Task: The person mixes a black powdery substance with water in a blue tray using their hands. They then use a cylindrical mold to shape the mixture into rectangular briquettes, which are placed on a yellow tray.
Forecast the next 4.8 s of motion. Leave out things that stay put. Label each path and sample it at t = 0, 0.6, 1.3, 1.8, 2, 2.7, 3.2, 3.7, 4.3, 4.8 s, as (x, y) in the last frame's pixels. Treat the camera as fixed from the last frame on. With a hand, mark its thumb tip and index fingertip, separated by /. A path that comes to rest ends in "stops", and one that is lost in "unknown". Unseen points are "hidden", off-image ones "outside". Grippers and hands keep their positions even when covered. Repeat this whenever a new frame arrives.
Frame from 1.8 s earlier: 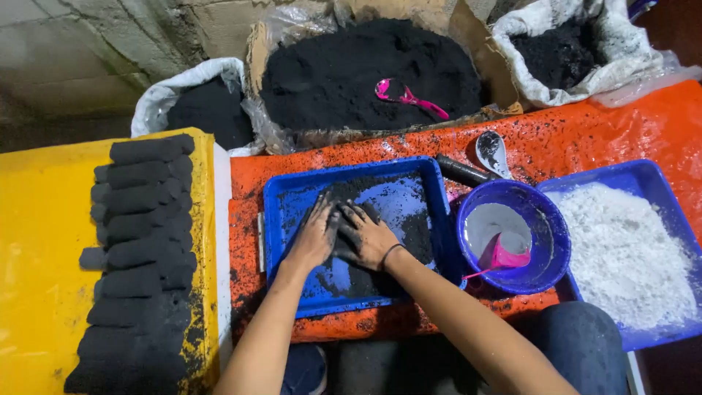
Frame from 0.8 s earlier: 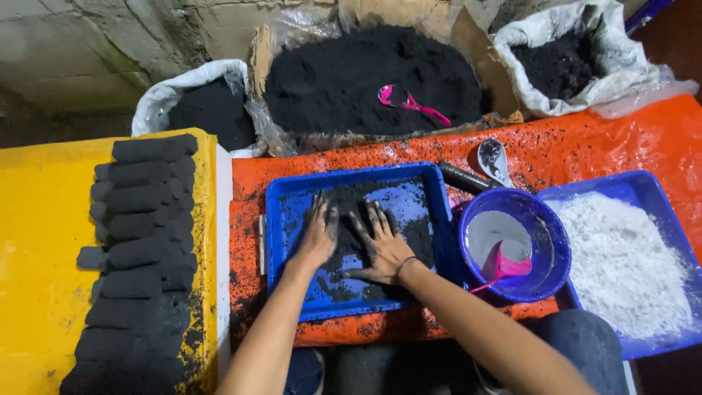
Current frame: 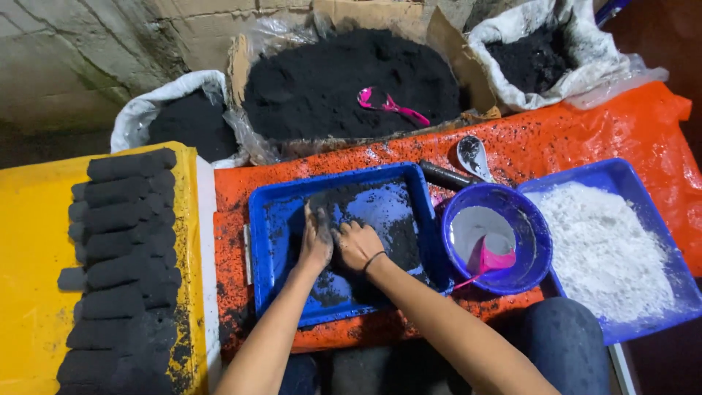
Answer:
left hand: (319, 213)/(314, 201) (349, 222)/(344, 206) (320, 207)/(311, 197) (341, 213)/(330, 195) (354, 227)/(338, 207) (335, 230)/(307, 208) (331, 215)/(328, 200) (320, 207)/(326, 201) (333, 208)/(329, 195) (339, 222)/(325, 205)
right hand: (345, 247)/(340, 240) (337, 254)/(346, 208) (351, 230)/(357, 209) (344, 263)/(336, 238) (344, 249)/(352, 199) (362, 212)/(384, 188) (339, 227)/(333, 199) (338, 248)/(331, 236) (337, 273)/(342, 213) (343, 215)/(341, 208)

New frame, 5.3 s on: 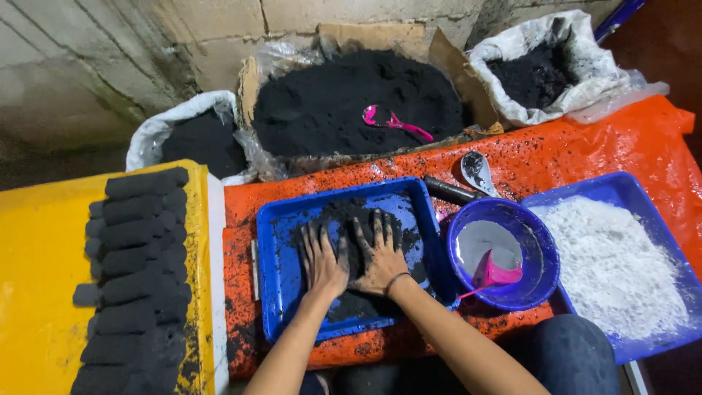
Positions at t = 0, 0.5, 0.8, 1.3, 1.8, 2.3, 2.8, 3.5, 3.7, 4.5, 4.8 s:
left hand: (343, 238)/(322, 224) (345, 236)/(339, 222) (342, 239)/(328, 225) (341, 245)/(347, 234) (329, 237)/(312, 220) (340, 251)/(322, 225) (347, 261)/(343, 228) (348, 262)/(350, 236) (345, 252)/(353, 245) (340, 245)/(338, 233) (334, 239)/(339, 223)
right hand: (345, 279)/(356, 225) (354, 255)/(355, 250) (366, 259)/(364, 240) (371, 230)/(367, 217) (339, 273)/(332, 259) (352, 234)/(378, 211) (350, 255)/(353, 222) (358, 279)/(352, 250) (369, 272)/(362, 262) (379, 262)/(381, 261) (337, 300)/(360, 237)

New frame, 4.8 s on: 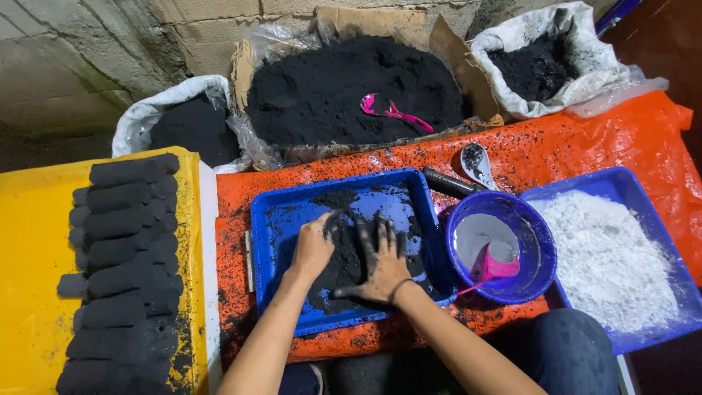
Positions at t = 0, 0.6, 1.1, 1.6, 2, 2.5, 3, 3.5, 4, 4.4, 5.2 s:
damp black powder mixture: (351, 255) (346, 256) (345, 247) (347, 246) (356, 247) (353, 250) (352, 252) (368, 257) (365, 258) (357, 254) (369, 256)
left hand: (332, 230)/(336, 214) (327, 234)/(329, 223) (342, 242)/(330, 214) (338, 222)/(319, 201) (360, 221)/(341, 202) (351, 228)/(334, 206) (337, 221)/(328, 201) (371, 254)/(368, 231) (348, 251)/(357, 232) (351, 228)/(345, 210) (357, 238)/(349, 215)
right hand: (334, 292)/(358, 228) (356, 247)/(357, 237) (345, 257)/(333, 228) (347, 243)/(345, 235) (347, 242)/(361, 196) (341, 298)/(343, 256) (346, 252)/(345, 242) (380, 245)/(379, 243) (376, 242)/(381, 239) (370, 254)/(369, 244) (517, 225)/(518, 207)

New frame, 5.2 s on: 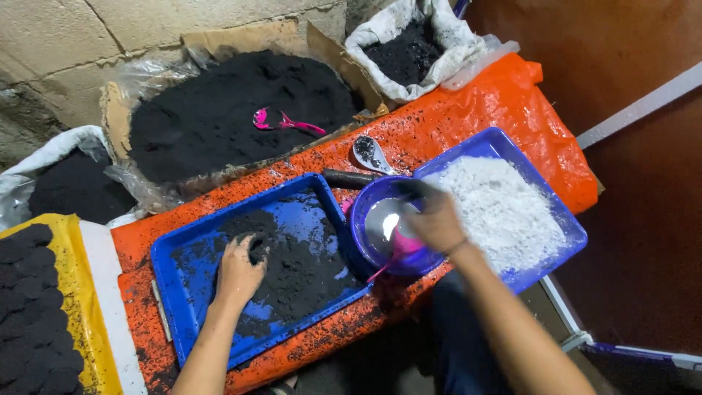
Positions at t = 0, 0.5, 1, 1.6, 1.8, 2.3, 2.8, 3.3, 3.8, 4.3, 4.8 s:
damp black powder mixture: (285, 269) (288, 265) (285, 272) (274, 271) (267, 274) (259, 271) (260, 267) (260, 272) (263, 269) (263, 281) (267, 278)
pinch of white powder: hidden (472, 207) (403, 221) (283, 245) (266, 256) (246, 270) (240, 234) (234, 236) hidden hidden hidden
left hand: (268, 254)/(256, 234) (271, 254)/(260, 235) (268, 248)/(256, 233) (238, 247)/(227, 237) (231, 249)/(221, 240) (229, 256)/(218, 247) (212, 228)/(195, 225) (227, 249)/(218, 241) (216, 251)/(218, 241) (209, 245)/(211, 235) (246, 272)/(240, 254)
right hand: (398, 204)/(397, 187) (464, 209)/(465, 199) (474, 199)/(480, 193) (283, 248)/(280, 231) (267, 258)/(265, 247) (257, 263)/(258, 230) (258, 288)/(252, 263) (259, 268)/(271, 245) (250, 275)/(242, 245) (261, 295)/(252, 278) (252, 294)/(259, 251)

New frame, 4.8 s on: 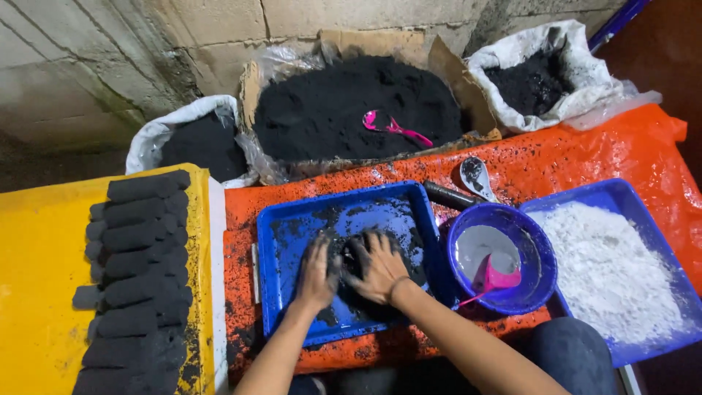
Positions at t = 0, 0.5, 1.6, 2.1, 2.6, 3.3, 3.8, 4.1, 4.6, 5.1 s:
damp black powder mixture: (355, 269) (354, 271) (380, 274) (362, 270) (352, 271) (367, 270) (353, 267) stops
left hand: (341, 258)/(333, 239) (341, 228)/(335, 214) (382, 266)/(376, 259) (352, 243)/(341, 233) (342, 230)/(330, 223) (351, 241)/(353, 235) (345, 224)/(326, 212) (341, 249)/(328, 221) (359, 231)/(344, 222) (325, 236)/(312, 219)
right hand: (341, 280)/(352, 241) (342, 283)/(342, 246) (385, 279)/(384, 267) (362, 242)/(362, 213) (339, 280)/(333, 257) (368, 291)/(382, 252) (350, 271)/(349, 256) (363, 262)/(371, 264) (368, 277)/(351, 238) (353, 266)/(350, 257)

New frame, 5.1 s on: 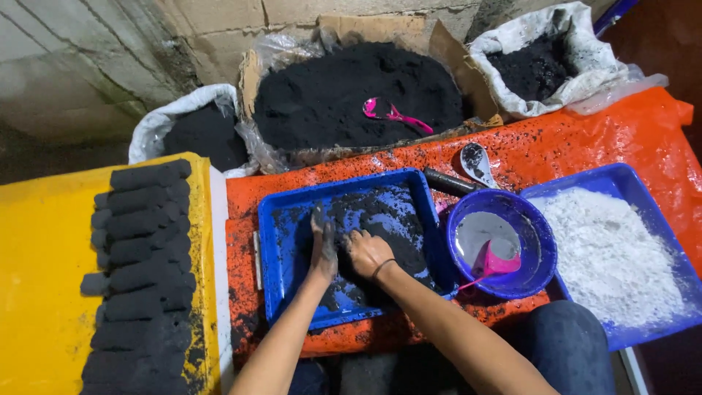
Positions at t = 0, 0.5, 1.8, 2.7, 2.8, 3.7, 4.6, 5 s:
damp black powder mixture: (355, 252) (357, 250) (368, 262) (379, 261) (383, 262) (355, 252) (338, 251) (350, 251)
left hand: (326, 222)/(313, 205) (346, 225)/(326, 213) (364, 264)/(354, 236) (371, 296)/(369, 248) (377, 300)/(380, 253) (353, 277)/(340, 222) (316, 233)/(312, 215) (352, 253)/(339, 232)
right hand: (354, 253)/(351, 243) (345, 226)/(345, 199) (380, 299)/(383, 245) (385, 226)/(385, 228) (392, 226)/(391, 229) (344, 278)/(358, 217) (346, 308)/(320, 250) (364, 303)/(347, 258)

